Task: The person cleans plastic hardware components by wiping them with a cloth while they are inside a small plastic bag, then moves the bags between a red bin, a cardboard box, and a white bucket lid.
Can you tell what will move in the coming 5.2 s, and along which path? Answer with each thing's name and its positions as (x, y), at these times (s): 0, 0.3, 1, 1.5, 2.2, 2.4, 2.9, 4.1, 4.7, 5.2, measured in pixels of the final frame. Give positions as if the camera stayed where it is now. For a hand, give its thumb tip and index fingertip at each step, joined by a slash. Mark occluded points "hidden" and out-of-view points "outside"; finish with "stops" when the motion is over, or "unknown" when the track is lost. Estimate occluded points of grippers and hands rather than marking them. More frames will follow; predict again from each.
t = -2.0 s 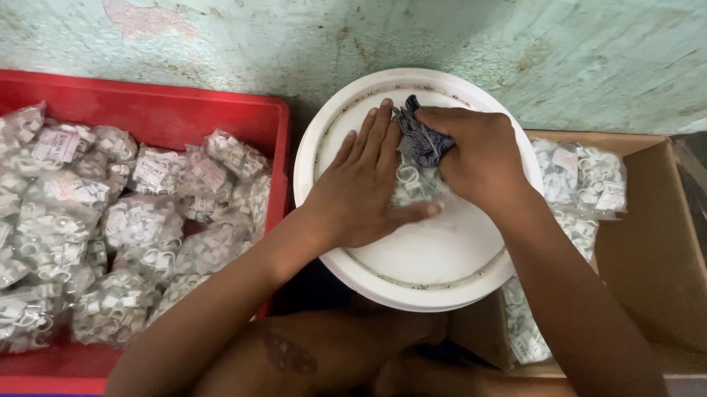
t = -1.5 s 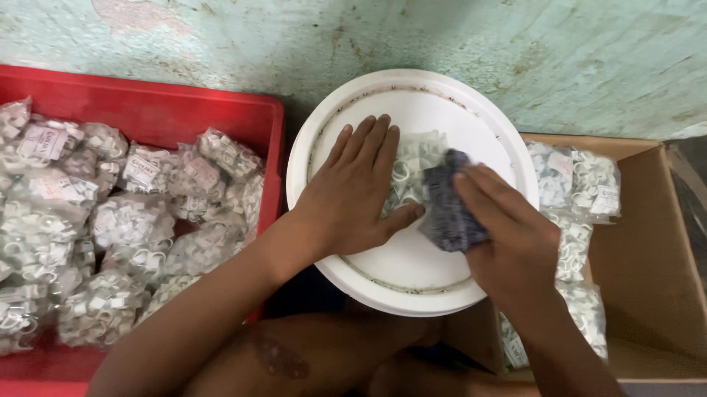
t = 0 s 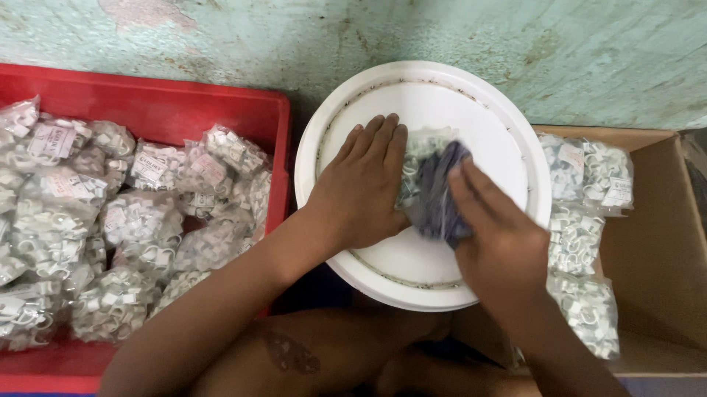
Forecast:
dark blue patterned cloth: (442, 193) (425, 161) (466, 215) (445, 136) (474, 132) (498, 125) (498, 125) (481, 129) (433, 228) (427, 144)
clear bag of white plastic clips: (420, 171) (412, 178) (435, 175) (435, 189) (434, 184) (436, 181) (426, 167) (425, 194) (424, 182) (422, 196)
left hand: (404, 215)/(402, 131) (430, 213)/(409, 132) (411, 186)/(412, 130) (434, 227)/(404, 133) (432, 227)/(409, 136) (442, 211)/(403, 122) (424, 171)/(394, 130) (429, 234)/(429, 134) (392, 223)/(410, 130) (432, 249)/(399, 125)
right hand: (472, 224)/(454, 173) (461, 188)/(427, 138) (499, 247)/(467, 199) (455, 152)/(416, 120) (478, 145)/(454, 107) (504, 148)/(498, 71) (452, 178)/(461, 175) (479, 178)/(491, 97) (480, 253)/(422, 250) (460, 156)/(429, 122)

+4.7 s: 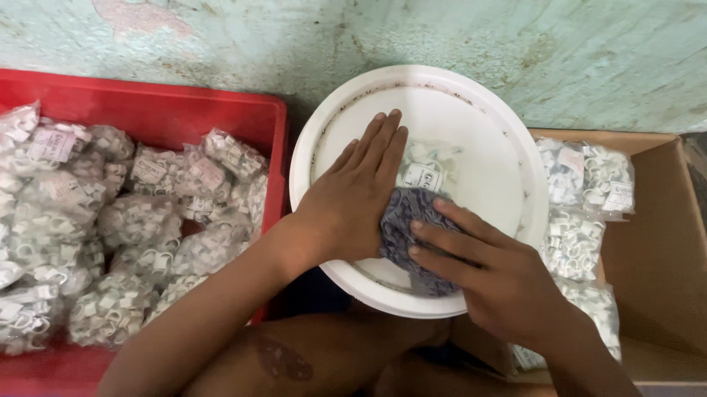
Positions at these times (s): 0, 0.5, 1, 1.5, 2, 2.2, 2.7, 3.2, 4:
dark blue patterned cloth: (420, 237) (416, 149) (415, 229) (423, 146) (413, 227) (426, 164) (415, 254) (433, 153) (417, 145)
clear bag of white plastic clips: (420, 185) (418, 200) (424, 176) (418, 199) (423, 178) (417, 197) (421, 187) (418, 196) (414, 188)
left hand: (388, 227)/(405, 133) (428, 254)/(394, 128) (404, 239)/(402, 131) (426, 253)/(396, 128) (407, 234)/(401, 134) (425, 254)/(399, 132) (393, 223)/(401, 134) (420, 248)/(401, 129) (422, 228)/(390, 134)
right hand: (476, 258)/(417, 255) (456, 159)/(424, 125) (461, 262)/(421, 238) (456, 163)/(416, 126) (457, 238)/(417, 220) (456, 187)/(427, 150) (469, 270)/(416, 249) (463, 171)/(431, 131) (454, 161)/(411, 128)

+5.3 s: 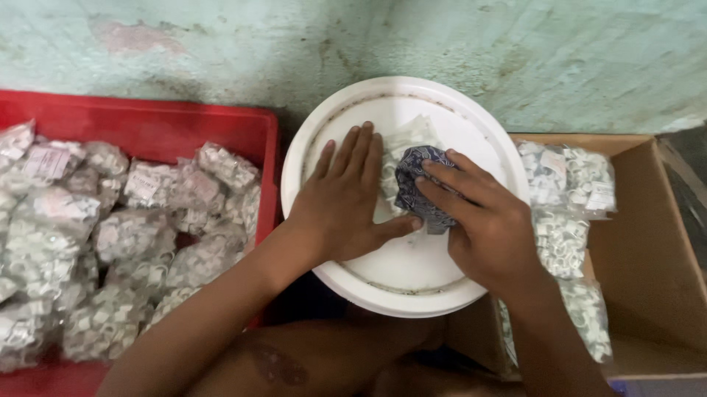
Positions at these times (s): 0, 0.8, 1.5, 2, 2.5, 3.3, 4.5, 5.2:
dark blue patterned cloth: (424, 187) (405, 182) (427, 194) (400, 157) (465, 156) (455, 135) stops
clear bag of white plastic clips: (409, 165) (401, 175) (407, 172) (408, 190) (421, 175) (420, 182) (593, 256) (600, 267)
left hand: (420, 223)/(378, 135) (417, 222)/(378, 136) (417, 222)/(379, 136) (420, 225)/(380, 137) (420, 233)/(378, 133) (408, 212)/(384, 197) (591, 257)/(588, 254) (653, 236)/(653, 216)
right hand: (464, 208)/(421, 185) (436, 202)/(399, 175) (468, 217)/(423, 186) (435, 180)/(392, 157) (504, 182)/(473, 142) (444, 175)/(454, 181) (614, 260)/(612, 252) (626, 240)/(646, 222)

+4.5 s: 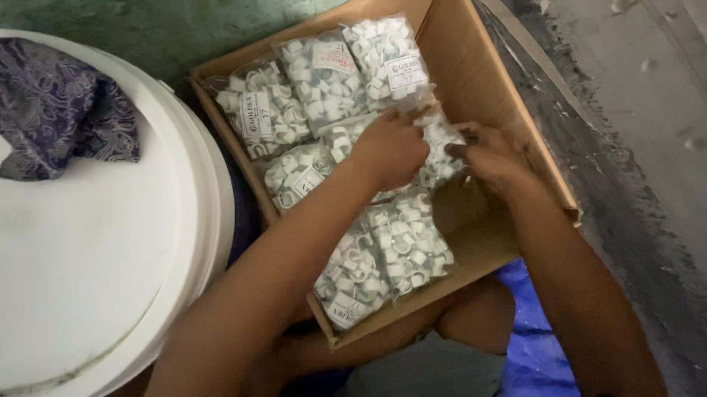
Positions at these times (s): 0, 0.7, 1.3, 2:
clear bag of white plastic clips: (433, 149) (384, 191) (270, 291) (270, 291)
left hand: (414, 160)/(414, 156) (428, 125)/(427, 95) outside outside
right hand: (446, 148)/(449, 137) (454, 118)/(472, 85) (5, 231)/outside outside

